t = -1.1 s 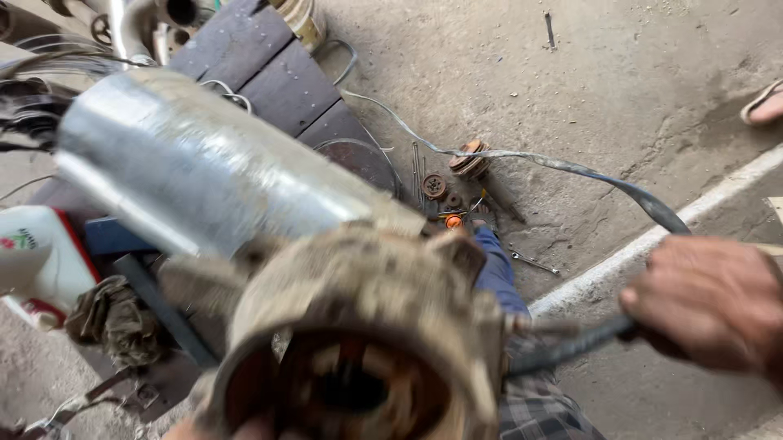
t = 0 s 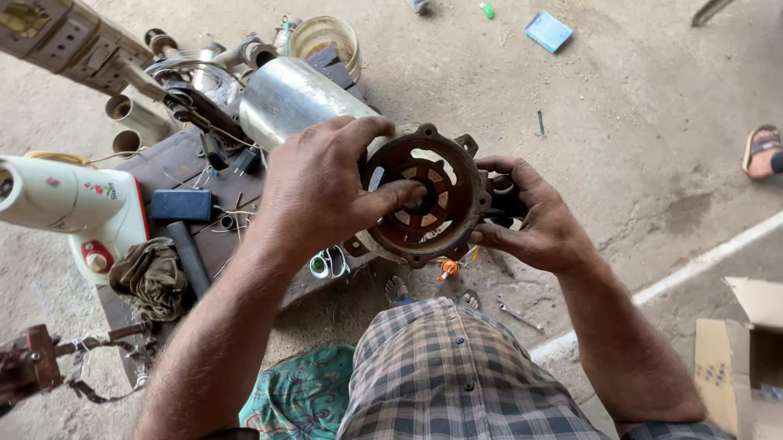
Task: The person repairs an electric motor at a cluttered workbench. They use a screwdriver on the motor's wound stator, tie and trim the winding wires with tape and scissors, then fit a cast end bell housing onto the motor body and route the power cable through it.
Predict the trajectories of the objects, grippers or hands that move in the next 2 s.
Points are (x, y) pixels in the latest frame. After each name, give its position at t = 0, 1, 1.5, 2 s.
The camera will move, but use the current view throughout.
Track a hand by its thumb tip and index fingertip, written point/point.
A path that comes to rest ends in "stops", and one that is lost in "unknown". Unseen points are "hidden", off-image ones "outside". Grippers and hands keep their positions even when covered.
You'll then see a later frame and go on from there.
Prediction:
cast end bell housing: (420, 196) (431, 284) (438, 275) (423, 276)
black power cable: (508, 203) (525, 149) (486, 164) (479, 205)
left hand: (413, 198)/(379, 128) (443, 318)/(397, 305) (441, 330)/(390, 293) (419, 334)/(400, 265)
right hand: (476, 238)/(479, 166) (475, 250)/(453, 219) (482, 239)/(479, 212) (453, 335)/(491, 290)

